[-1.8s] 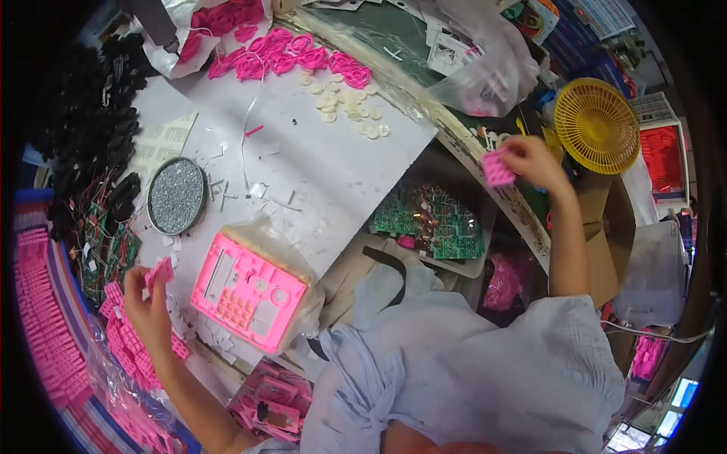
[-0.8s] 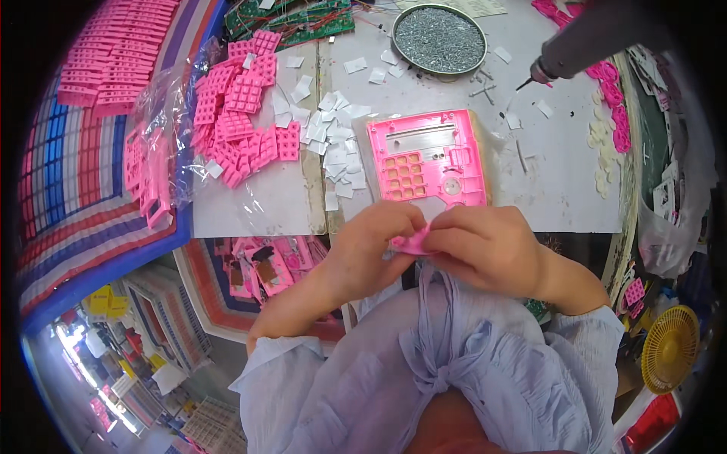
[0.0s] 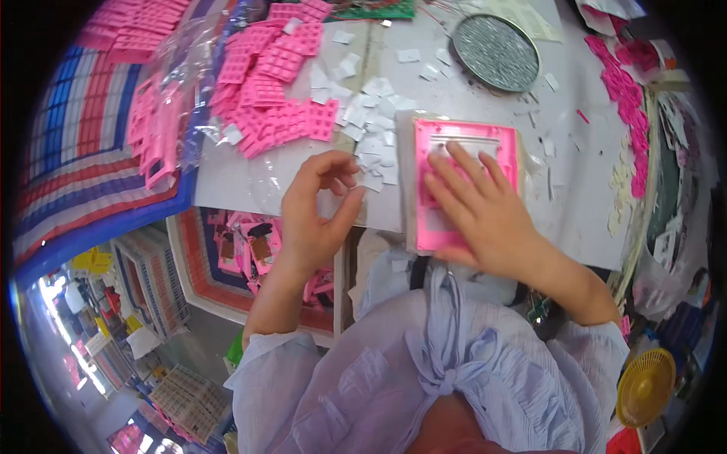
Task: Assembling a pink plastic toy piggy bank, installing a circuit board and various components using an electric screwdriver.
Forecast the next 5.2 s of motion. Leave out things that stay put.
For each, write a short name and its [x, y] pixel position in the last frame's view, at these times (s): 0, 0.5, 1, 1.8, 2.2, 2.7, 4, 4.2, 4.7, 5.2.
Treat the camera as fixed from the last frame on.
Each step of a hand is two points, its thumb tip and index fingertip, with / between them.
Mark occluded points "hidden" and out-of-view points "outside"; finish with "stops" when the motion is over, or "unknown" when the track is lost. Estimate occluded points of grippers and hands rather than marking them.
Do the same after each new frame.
brown and green circuit board with wires: hidden hidden outside outside outside [421, 116] [365, 176] [355, 168] [486, 260] [455, 182]
strip of green circuit boards: [369, 9] [369, 9] [369, 9] [340, 27] [323, 7] stops
left hand: [358, 192]/[348, 156] outside outside outside unknown
right hand: [442, 244]/[435, 178] [434, 261]/[428, 181] [439, 257]/[428, 183] [431, 88]/[403, 82] [457, 106]/[434, 112] [466, 99]/[435, 84] [397, 167]/[392, 180] [480, 217]/[467, 214] [502, 296]/[497, 217] [463, 179]/[444, 149]

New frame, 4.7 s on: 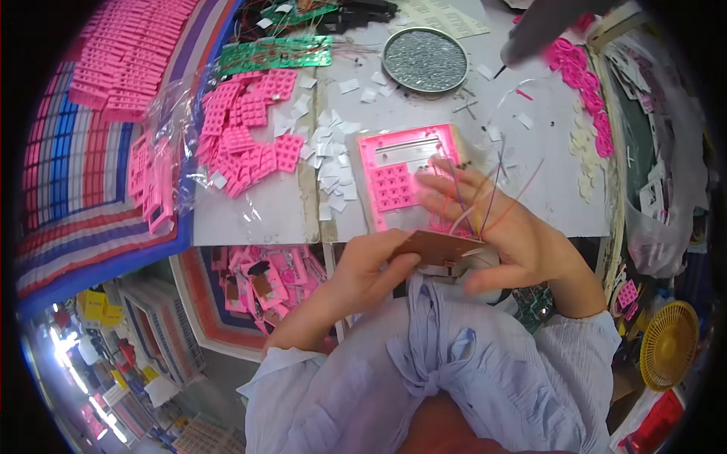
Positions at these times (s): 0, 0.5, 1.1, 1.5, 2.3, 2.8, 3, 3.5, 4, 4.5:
brown and green circuit board with wires: [437, 246] [406, 186] [404, 182] [402, 187] [408, 184] [403, 185] [400, 186] stops
grey electric screwdriver: [545, 23] [545, 23] [545, 23] [545, 23] [545, 23] [545, 23] [545, 23] [545, 23] [516, 7] [524, 37]
left hand: [409, 254]/[422, 244] [400, 282]/[384, 223] [371, 221]/[355, 190] [359, 219]/[352, 194] [350, 225]/[345, 205] [361, 228]/[359, 208] [390, 239]/[387, 205] [392, 242]/[392, 204] [440, 60]/[435, 57] [423, 83]/[410, 84]
right hand: [459, 276]/[430, 202] [413, 183]/[391, 160] [408, 178]/[398, 152] [408, 181]/[396, 155] [411, 180]/[405, 155] [408, 180]/[401, 155] [413, 166]/[403, 133] [441, 190]/[433, 160] outside [501, 54]/[482, 19]

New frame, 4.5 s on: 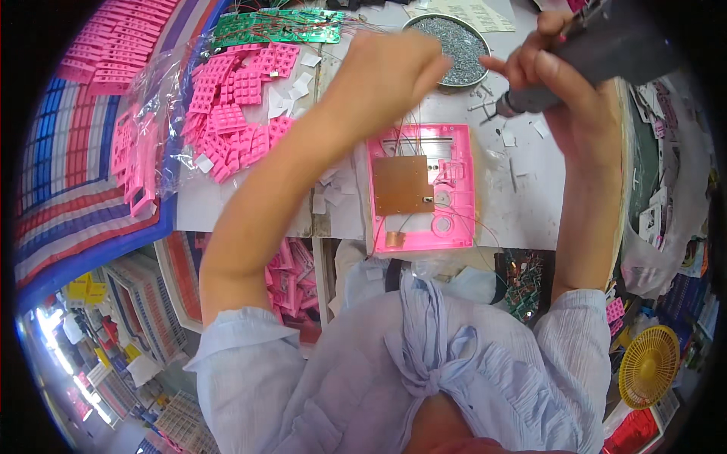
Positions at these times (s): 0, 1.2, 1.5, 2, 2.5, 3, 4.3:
grey electric screwdriver: [591, 62] [567, 190] [542, 153] [538, 187] [580, 195] [548, 200] [571, 190]
left hand: [445, 75]/[430, 74] [408, 205]/[400, 204] [409, 208]/[401, 204] [409, 203]/[408, 199] [438, 155]/[437, 140] [441, 38]/[436, 42] [423, 215]/[418, 211]
right hand: [553, 68]/[535, 23] [474, 192]/[483, 150] [429, 155]/[445, 140] [469, 198]/[468, 150] [530, 208]/[524, 157] [453, 216]/[462, 178] [489, 192]/[499, 161]

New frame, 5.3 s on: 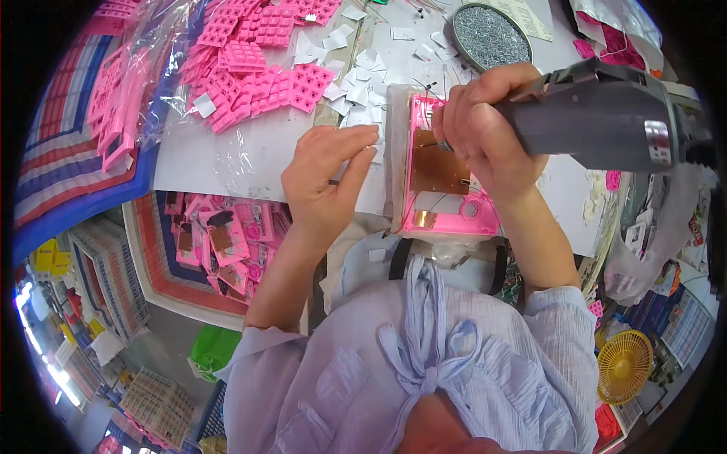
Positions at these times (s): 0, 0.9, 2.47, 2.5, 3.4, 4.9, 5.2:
grey electric screwdriver: [574, 119] [616, 186] hidden hidden [631, 76] stops
left hand: [369, 152]/[371, 143] [434, 184]/[433, 176] [417, 204]/[419, 198] [416, 204]/[419, 198] [418, 198]/[428, 193] [389, 116]/[376, 99] [388, 237]/[379, 230]
right hand: [471, 110]/[478, 93] [573, 215]/[557, 147] [444, 193]/[450, 185] [444, 193]/[450, 185] [451, 206]/[451, 195] [436, 237]/[430, 210] [431, 230]/[428, 200]

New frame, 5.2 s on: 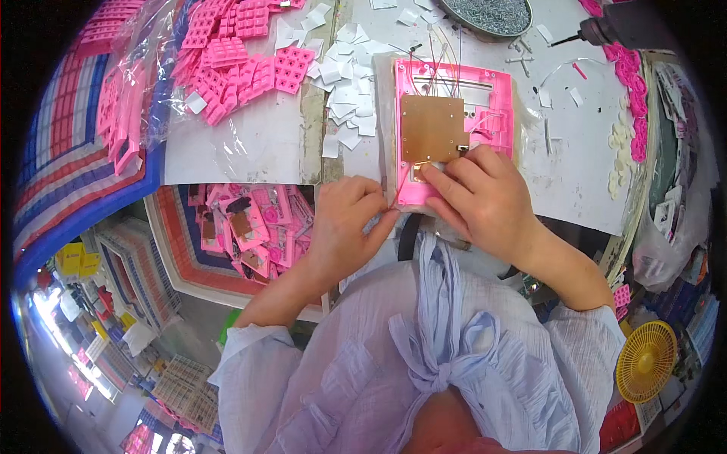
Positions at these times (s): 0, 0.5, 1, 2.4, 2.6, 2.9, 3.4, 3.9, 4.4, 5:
left hand: [390, 213]/[380, 205] [415, 166]/[417, 163] [445, 184]/[453, 171] [454, 233]/[483, 203] [448, 228]/[479, 203] [451, 222]/[477, 202] [434, 86]/[418, 71] [440, 77]/[442, 66] [447, 95]/[446, 85] [455, 112]/[459, 104]
right hand: [436, 204]/[429, 171] [447, 223]/[438, 187] [484, 188]/[485, 167] [495, 217]/[493, 195] [509, 241]/[496, 209] [464, 102]/[477, 94] [455, 79]/[462, 84] [453, 147]/[440, 131] [476, 69]/[468, 56] [478, 150]/[486, 147]

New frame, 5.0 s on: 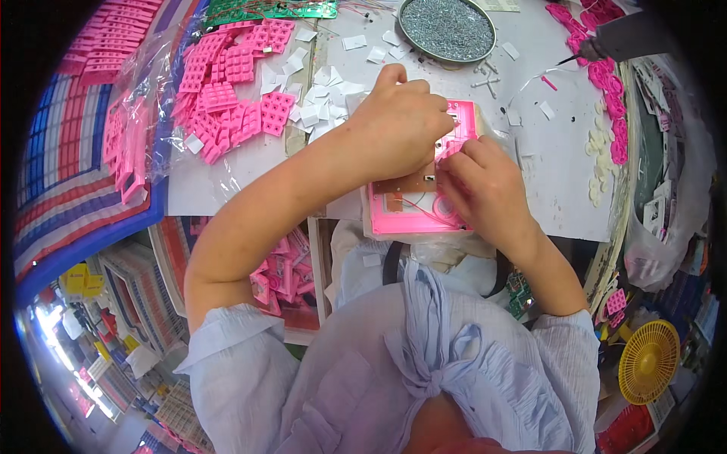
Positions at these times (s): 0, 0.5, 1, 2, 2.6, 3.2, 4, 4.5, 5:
left hand: [425, 142]/[427, 135] [425, 130]/[419, 121] [421, 124]/[418, 121] [428, 117]/[430, 107] [408, 115]/[404, 103] [415, 139]/[410, 128] [399, 160]/[404, 151] [388, 154]/[390, 145] [395, 153]/[393, 142]
right hand: [446, 176]/[453, 173] [455, 161]/[452, 146] [448, 146]/[447, 136] [446, 162]/[439, 142] [431, 118]/[429, 108] [434, 155]/[427, 123] [581, 82]/[582, 65] [563, 70]/[565, 57] outside

